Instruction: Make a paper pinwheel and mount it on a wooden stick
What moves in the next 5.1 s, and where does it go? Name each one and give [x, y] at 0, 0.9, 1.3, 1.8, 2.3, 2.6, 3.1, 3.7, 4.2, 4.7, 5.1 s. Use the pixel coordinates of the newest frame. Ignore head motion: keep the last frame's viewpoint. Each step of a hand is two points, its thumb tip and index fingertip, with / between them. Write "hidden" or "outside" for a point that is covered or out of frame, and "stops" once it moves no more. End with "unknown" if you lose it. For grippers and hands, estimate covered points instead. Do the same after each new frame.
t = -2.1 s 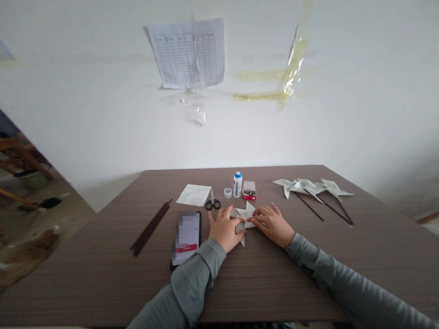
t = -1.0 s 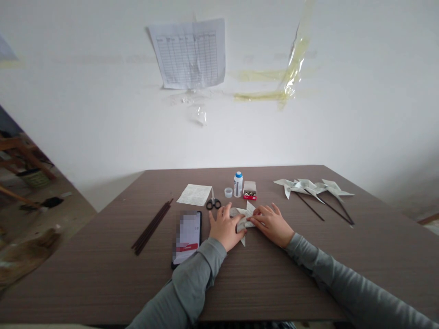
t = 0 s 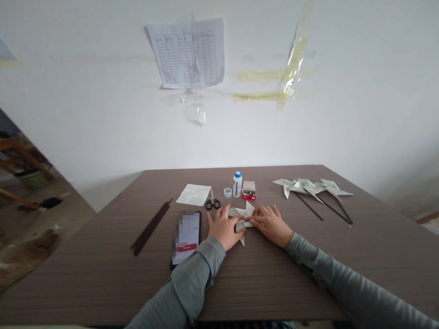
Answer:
white glue bottle with blue top: [237, 185] [237, 185] [237, 185] [237, 185] [237, 185] [237, 185] [237, 185] [237, 185] [237, 185] [238, 185] [248, 184]
left hand: [243, 232]/[244, 220] [243, 233]/[244, 220] [242, 232]/[244, 219] [240, 235]/[244, 218] [236, 232]/[239, 214] [229, 227]/[233, 211] [229, 227]/[234, 216] [235, 233]/[236, 219] [233, 231]/[233, 219] stops
right hand: [249, 220]/[245, 224] [248, 220]/[246, 225] [250, 219]/[246, 225] [255, 219]/[249, 218] [258, 222]/[248, 216] [260, 222]/[246, 214] [260, 219]/[248, 211] [254, 207]/[244, 197] [242, 194]/[230, 186] [246, 190]/[229, 183] [254, 184]/[239, 174]

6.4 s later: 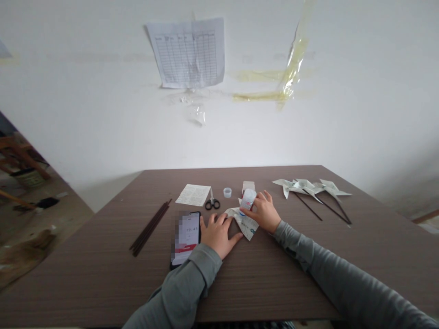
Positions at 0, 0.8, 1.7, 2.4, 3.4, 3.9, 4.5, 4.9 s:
white glue bottle with blue top: [247, 202] [264, 193] [260, 195] [259, 198] [247, 183] [239, 183] stops
right hand: [240, 209]/[247, 212] [250, 196]/[252, 189] [260, 196]/[254, 193] [253, 200]/[266, 192] [243, 183]/[250, 179] [237, 184]/[239, 181] [237, 187]/[239, 182] [248, 194]/[247, 187]

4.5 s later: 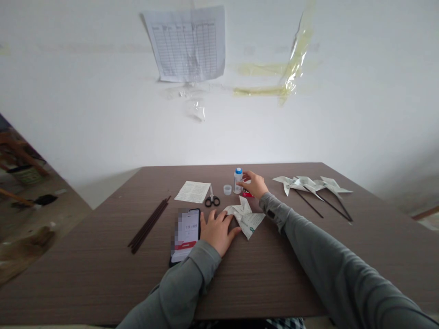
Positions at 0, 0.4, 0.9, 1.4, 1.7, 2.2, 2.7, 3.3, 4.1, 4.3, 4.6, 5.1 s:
left hand: [235, 227]/[235, 217] [235, 227]/[235, 217] [236, 228]/[234, 217] [237, 227]/[236, 217] [240, 227]/[235, 218] [238, 231]/[235, 219] [238, 232]/[236, 216] [240, 233]/[239, 214] [244, 228]/[244, 214] stops
right hand: [238, 183]/[239, 178] [249, 190]/[248, 183] [250, 233]/[247, 230] [251, 232]/[246, 229] [252, 229]/[246, 227] [253, 223]/[246, 225] [251, 217]/[251, 215] [253, 217]/[250, 218] stops

